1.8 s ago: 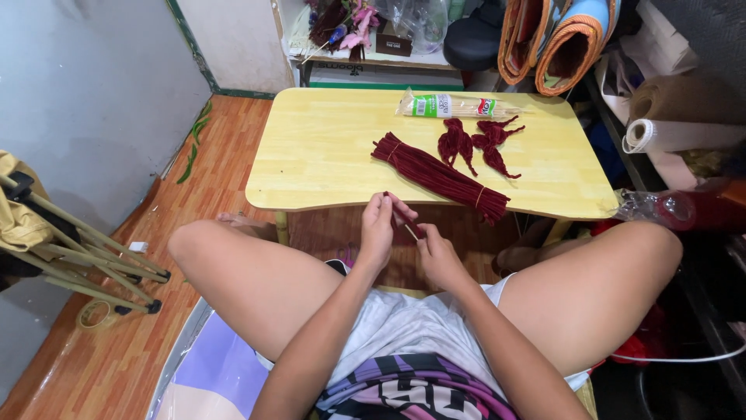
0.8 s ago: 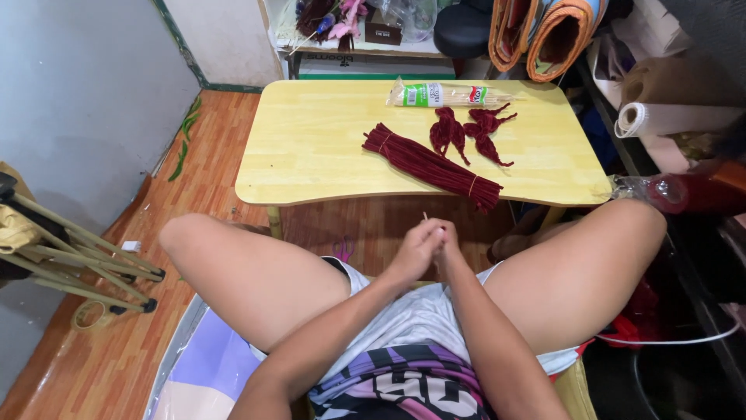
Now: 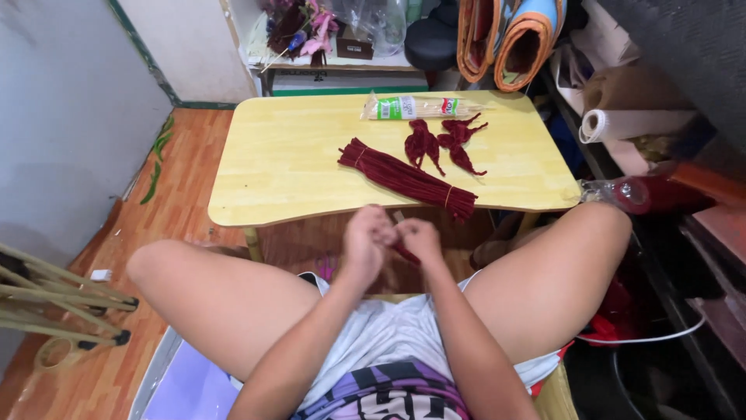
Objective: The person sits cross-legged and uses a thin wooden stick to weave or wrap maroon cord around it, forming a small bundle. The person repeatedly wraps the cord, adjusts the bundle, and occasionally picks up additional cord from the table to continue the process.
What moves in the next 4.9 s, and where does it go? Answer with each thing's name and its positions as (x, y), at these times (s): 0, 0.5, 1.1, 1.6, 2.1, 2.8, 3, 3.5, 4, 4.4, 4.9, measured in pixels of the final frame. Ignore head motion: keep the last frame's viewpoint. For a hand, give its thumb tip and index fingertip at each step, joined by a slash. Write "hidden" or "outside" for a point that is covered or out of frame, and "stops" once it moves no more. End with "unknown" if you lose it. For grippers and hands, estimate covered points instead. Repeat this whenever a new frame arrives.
thin wooden stick: (400, 219) (408, 213) (418, 218) (419, 218) (412, 222) (418, 209) (409, 208) (414, 217) (401, 224) (402, 218) (375, 226)
folded maroon pipe cleaner: (403, 249) (371, 219) (395, 207) (397, 212) (394, 225) (406, 217) (399, 222) (397, 221) (386, 216) (377, 212) (365, 207)
left hand: (383, 218)/(381, 216) (321, 205)/(325, 205) (381, 205)/(392, 206) (394, 215)/(400, 208) (393, 228)/(397, 224) (406, 220)/(408, 215) (401, 222)/(399, 219) (398, 224)/(401, 220) (392, 242)/(393, 237) (392, 234)/(389, 243) (355, 194)/(367, 190)
right hand: (401, 227)/(397, 225) (398, 212)/(390, 214) (399, 215)/(399, 216) (400, 217)/(401, 218) (395, 229)/(395, 227) (409, 209)/(410, 227) (401, 211)/(403, 234) (402, 216)/(403, 235) (396, 226)/(403, 241) (398, 222)/(406, 241) (383, 228)/(374, 225)

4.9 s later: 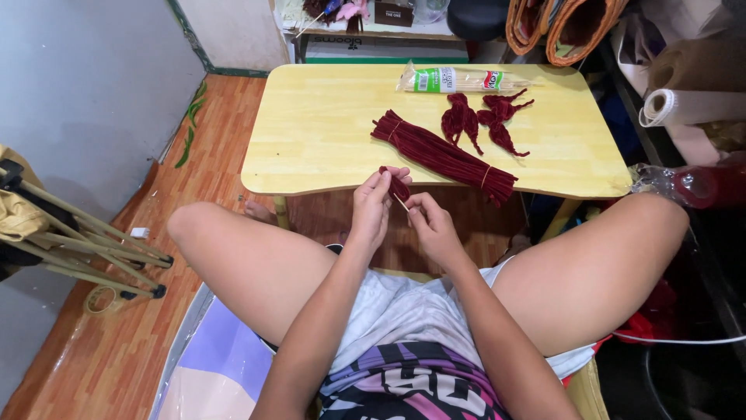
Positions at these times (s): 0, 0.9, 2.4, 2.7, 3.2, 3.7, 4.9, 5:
thin wooden stick: (404, 207) hidden (374, 241) (375, 245) (448, 201) (457, 139) (454, 182) (445, 193)
folded maroon pipe cleaner: (396, 187) (428, 204) hidden hidden (364, 190) hidden (418, 189) (416, 199)
long maroon pipe cleaner: hidden hidden hidden hidden hidden (441, 139) (446, 152) (444, 184)
left hand: (387, 173)/(399, 169) (426, 201)/(432, 198) (373, 174)/(379, 183) (374, 173)/(382, 182) (358, 168)/(372, 178) (428, 164)/(428, 155) (405, 153)/(418, 151) (407, 164)/(417, 159)
right hand: (413, 210)/(404, 206) (419, 208)/(412, 213) (402, 210)/(395, 221) (401, 213)/(396, 214) (473, 181)/(467, 181) (444, 147)/(449, 142) (426, 185)/(430, 176) (422, 198)/(427, 186)

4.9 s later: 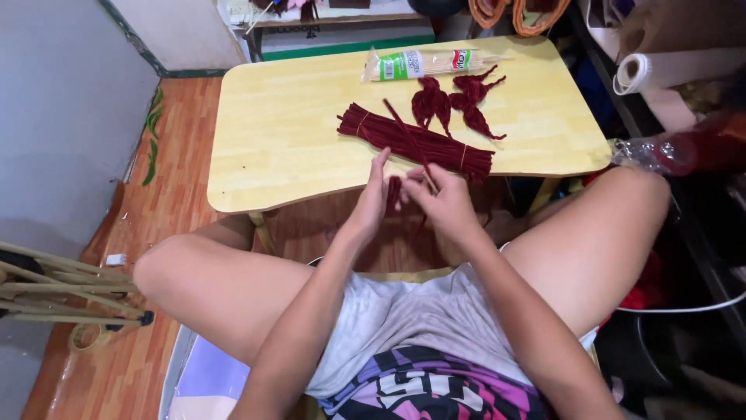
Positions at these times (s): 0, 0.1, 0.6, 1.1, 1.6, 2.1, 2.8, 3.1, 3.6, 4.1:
thin wooden stick: (430, 182) (422, 194) (443, 198) (436, 197) (449, 181) (436, 199) (427, 200) (434, 194) (428, 195) (418, 193)
folded maroon pipe cleaner: (393, 194) (392, 205) (402, 192) (410, 188) (405, 195) (409, 202) (381, 190) (409, 209) (415, 221) (403, 190)
long maroon pipe cleaner: (417, 152) (420, 185) (442, 200) (438, 184) (453, 175) (441, 187) (430, 182) (439, 179) (429, 180) (425, 194)
left hand: (374, 160)/(389, 152) (377, 171)/(389, 160) (414, 195)/(417, 186) (413, 196)/(401, 160) (398, 185)/(391, 154) (406, 199)/(410, 168) (366, 174)/(363, 164) (398, 199)/(407, 192) (406, 222)/(407, 222) (406, 209)/(403, 211)
right hand: (401, 189)/(404, 179) (399, 203)/(402, 189) (419, 193)/(419, 189) (413, 189)/(413, 177) (427, 181)/(427, 184) (414, 195)/(415, 188) (414, 196)/(415, 194) (422, 189)/(424, 189) (419, 194)/(418, 189) (425, 191)/(415, 195)

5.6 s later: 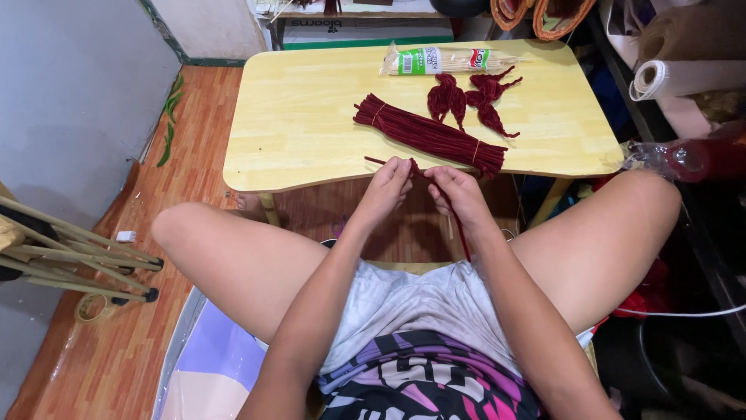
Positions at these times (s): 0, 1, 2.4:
long maroon pipe cleaner: (434, 183) (428, 183) (419, 175)
left hand: (408, 160)/(411, 175) (426, 182)/(432, 163) (420, 175)/(423, 191)
right hand: (437, 169)/(426, 172) (429, 172)/(425, 186) (424, 180)/(423, 186)

